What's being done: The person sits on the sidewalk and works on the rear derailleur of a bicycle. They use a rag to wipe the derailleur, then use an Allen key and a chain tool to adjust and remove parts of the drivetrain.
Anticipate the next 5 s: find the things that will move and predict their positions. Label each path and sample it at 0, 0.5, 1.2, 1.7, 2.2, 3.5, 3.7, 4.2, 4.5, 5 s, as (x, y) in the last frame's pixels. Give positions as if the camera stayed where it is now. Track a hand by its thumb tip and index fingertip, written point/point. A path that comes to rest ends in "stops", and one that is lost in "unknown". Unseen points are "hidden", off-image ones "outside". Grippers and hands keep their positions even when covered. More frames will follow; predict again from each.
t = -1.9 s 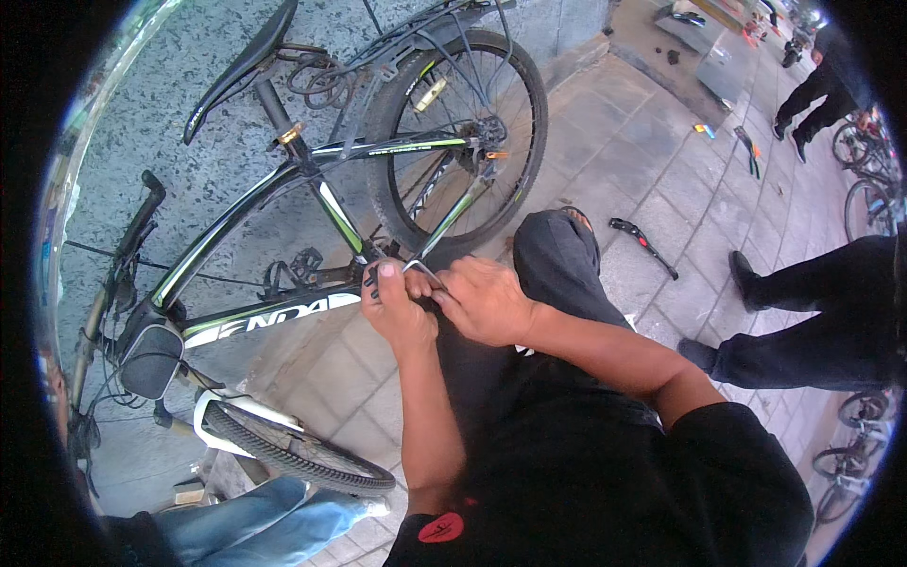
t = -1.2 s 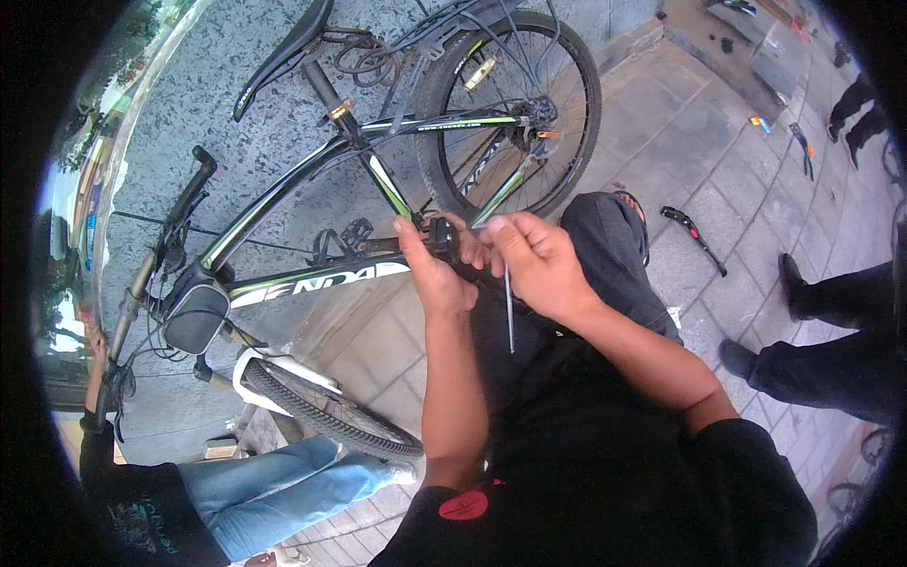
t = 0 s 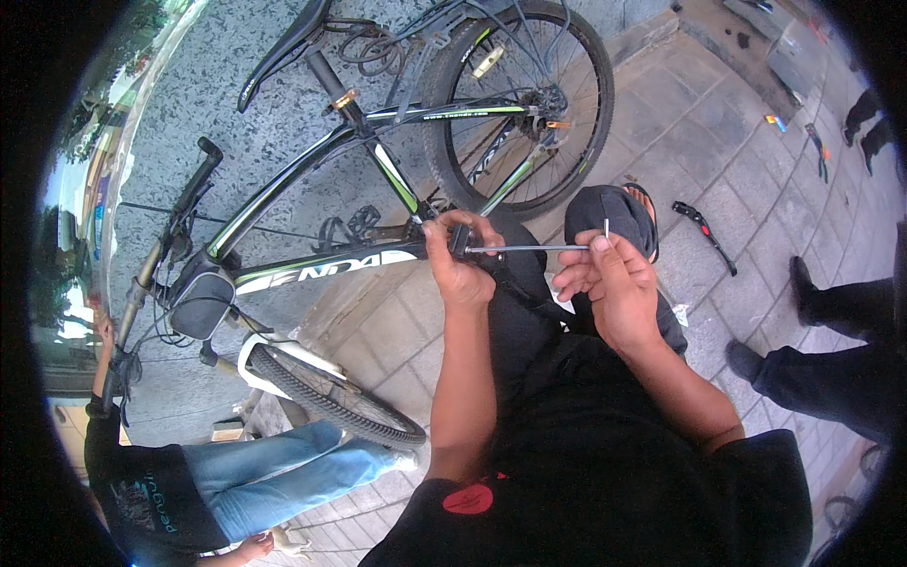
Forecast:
black bicycle kickstand with clamp: (495, 272) (502, 270) (530, 267) (494, 233) (493, 198) (487, 180) (491, 184) (498, 199) stops
silver Allen key: (541, 248) (540, 289) (564, 253) (530, 202) (533, 165) (517, 177) (519, 181) (530, 195) (522, 183) (532, 169)
left hand: (420, 227)/(466, 220) (459, 242)/(510, 242) (508, 210)/(539, 226) (494, 147)/(515, 175) (442, 135)/(483, 157) (457, 140)/(481, 153) (461, 141)/(487, 156) (483, 151)/(496, 172) (464, 141)/(490, 163) (459, 138)/(488, 160)
right hand: (602, 237)/(577, 238) (575, 307)/(562, 310) (585, 275)/(587, 262) (552, 220)/(561, 223) (544, 167)/(535, 182) (540, 178)/(535, 198) (541, 188)/(537, 191) (553, 206)/(553, 207) (544, 191)/(536, 201) (542, 199)/(532, 202)

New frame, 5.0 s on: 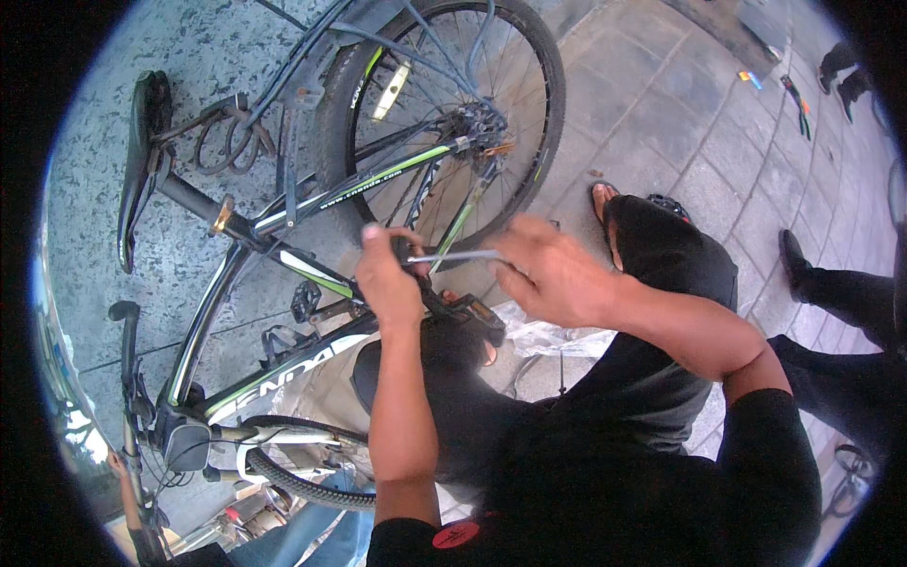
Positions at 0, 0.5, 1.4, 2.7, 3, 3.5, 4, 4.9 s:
black bicycle kickstand with clamp: (429, 295) (432, 299) (431, 294) (438, 303) (432, 307) (437, 333) (438, 352) (457, 319)
silver Allen key: (468, 257) (458, 266) (455, 277) (488, 269) (480, 277) (489, 253) (504, 260) (523, 302)
left hand: (367, 230)/(412, 242) (365, 225)/(412, 244) (362, 232)/(413, 245) (412, 221)/(443, 243) (405, 226)/(442, 248) (394, 222)/(432, 239) (417, 221)/(437, 246) (429, 224)/(469, 246)
right hand: (486, 303)/(476, 298) (482, 303)/(474, 304) (483, 301)/(476, 291) (512, 277)/(513, 291) (507, 289)/(510, 301) (507, 267)/(512, 270) (522, 277)/(525, 271) (486, 299)/(494, 293)

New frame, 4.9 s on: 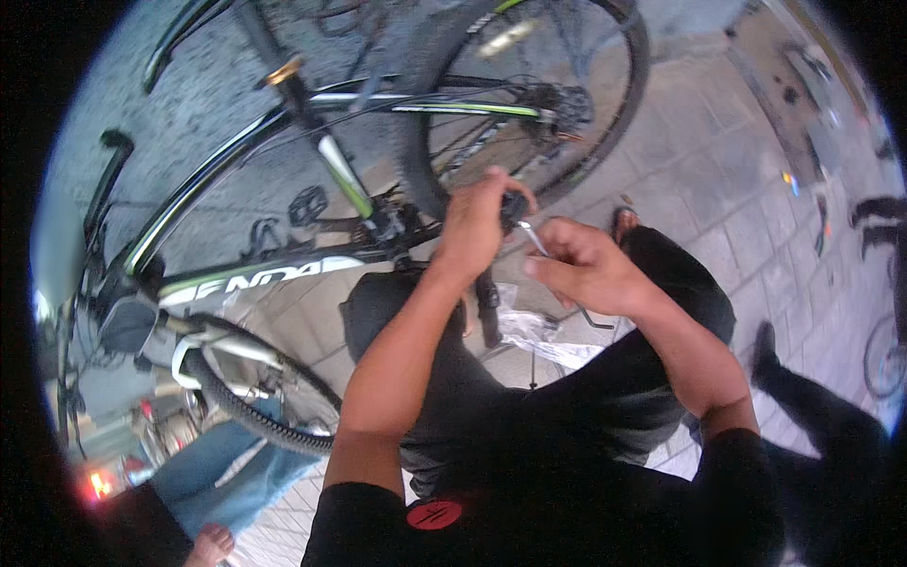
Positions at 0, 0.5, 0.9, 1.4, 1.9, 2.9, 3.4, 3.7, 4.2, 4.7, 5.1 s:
silver Allen key: (564, 283) (552, 237) (551, 239) (561, 225) (563, 218) (543, 233) (543, 240) (542, 227) (544, 240) (540, 242) (548, 225)
left hand: (503, 171)/(523, 210) (478, 161)/(511, 199) (472, 159)/(508, 197) (487, 159)/(511, 189) (494, 161)/(515, 190) (477, 161)/(503, 190) (480, 163)/(503, 191) (479, 162)/(505, 193) (478, 162)/(500, 190) stops
right hand: (531, 266)/(537, 264) (527, 230)/(523, 227) (527, 224)/(527, 225) (517, 229)/(522, 227) (520, 220)/(520, 234) (517, 229)/(521, 236) (517, 235)/(527, 216) (516, 221)/(511, 244) (521, 234)/(530, 226) (514, 234)/(526, 224) (515, 221)/(514, 239)

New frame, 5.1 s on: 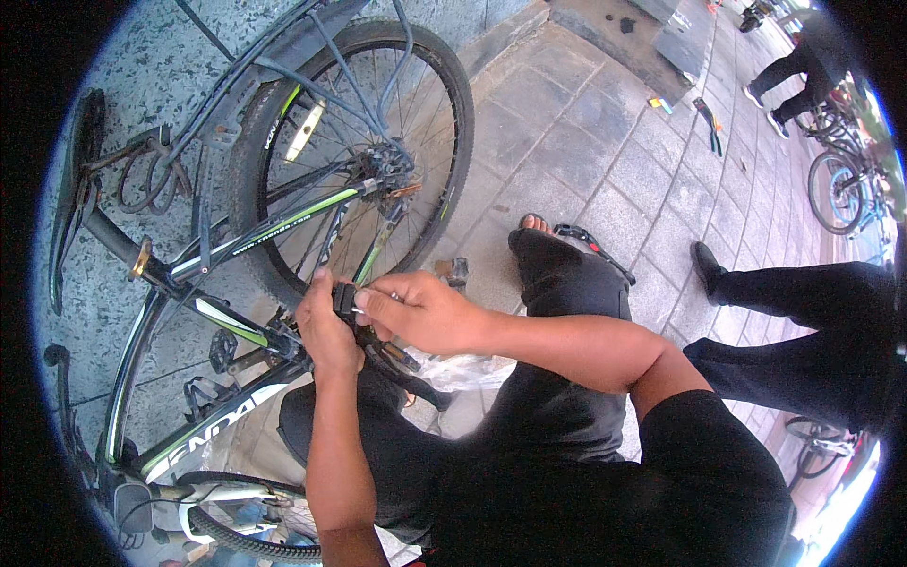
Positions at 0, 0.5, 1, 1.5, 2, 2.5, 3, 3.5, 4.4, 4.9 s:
black bicycle kickstand with clamp: (376, 352) (376, 353) (373, 351) (373, 350) (371, 350) (372, 350) (372, 346) (371, 345) (390, 370) (379, 367)
silver Allen key: (394, 298) (387, 321) (391, 300) (389, 326) (390, 298) (389, 307) (386, 316) (392, 297) hidden hidden
left hand: (314, 271)/(347, 286) (315, 270)/(346, 282) (312, 270)/(343, 287) (313, 270)/(343, 282) (313, 270)/(342, 284) (310, 272)/(340, 283) (307, 271)/(340, 282) (308, 270)/(340, 282) (375, 313)/(403, 343) (354, 302)/(400, 344)
right hand: (361, 312)/(373, 324) (366, 321)/(374, 299) (360, 302)/(377, 322) (365, 324)/(371, 297) (358, 313)/(369, 317) (356, 314)/(369, 315) (363, 324)/(367, 300) (357, 309)/(366, 316) (378, 302)/(377, 322) (444, 296)/(444, 304)

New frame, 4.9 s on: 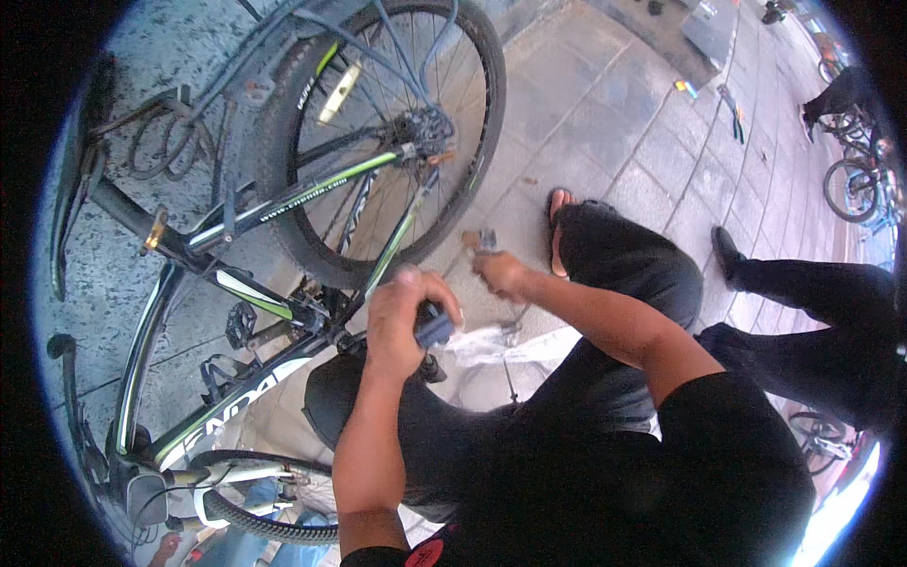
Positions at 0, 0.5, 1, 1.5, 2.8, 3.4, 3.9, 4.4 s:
black bicycle kickstand with clamp: (431, 340) (409, 299) (399, 338) (401, 379) (393, 379) (405, 363) (419, 382) (394, 387)
silver Allen key: hidden hidden hidden (443, 310) hidden (397, 428) (412, 392) (411, 425)
left hand: (410, 269)/(451, 316) (351, 244)/(410, 283) (331, 251)/(397, 275) (321, 314)/(384, 326) (321, 303)/(378, 317) (325, 286)/(377, 285) (342, 280)/(396, 304) (289, 321)/(338, 333)
right hand: (477, 267)/(477, 276) (526, 272)/(532, 277) (462, 225)/(472, 252) (473, 151)/(502, 236) (337, 254)/(391, 316) (414, 420)/(387, 413) (451, 396)/(423, 394) (458, 431)/(425, 426)

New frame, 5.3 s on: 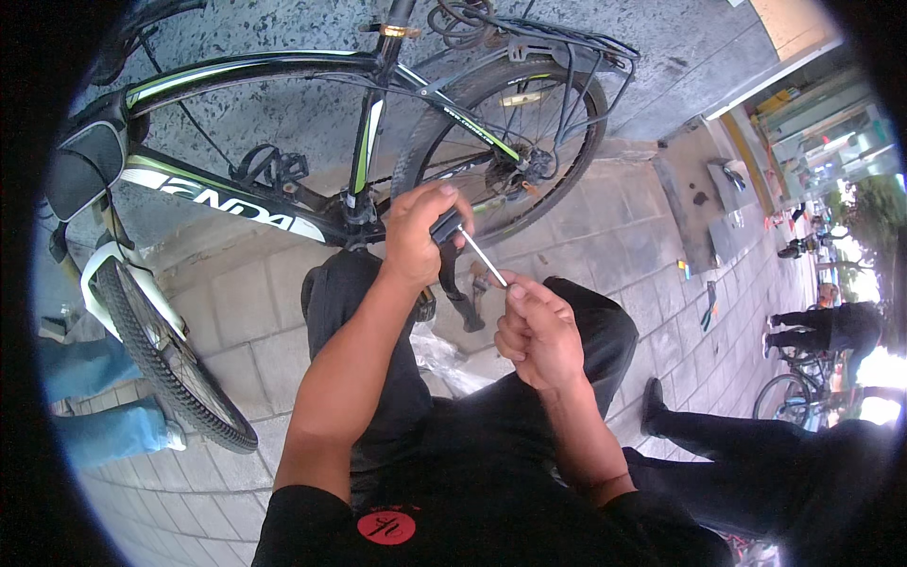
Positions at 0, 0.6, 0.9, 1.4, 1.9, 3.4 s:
black bicycle kickstand with clamp: (448, 264) (438, 274) (454, 285) (461, 279) (465, 286) (451, 300)
silver Allen key: (490, 265) (496, 272) (494, 317) (490, 297) (489, 306) (511, 292)
left hand: (442, 188)/(463, 217) (467, 200)/(471, 233) (489, 235)/(488, 261) (476, 226)/(482, 248) (478, 226)/(480, 256) (506, 230)/(506, 252)
right hand: (515, 289)/(493, 279) (507, 313)/(492, 309) (505, 339)/(475, 352) (514, 317)/(495, 322) (506, 335)/(483, 330) (513, 319)/(496, 315)

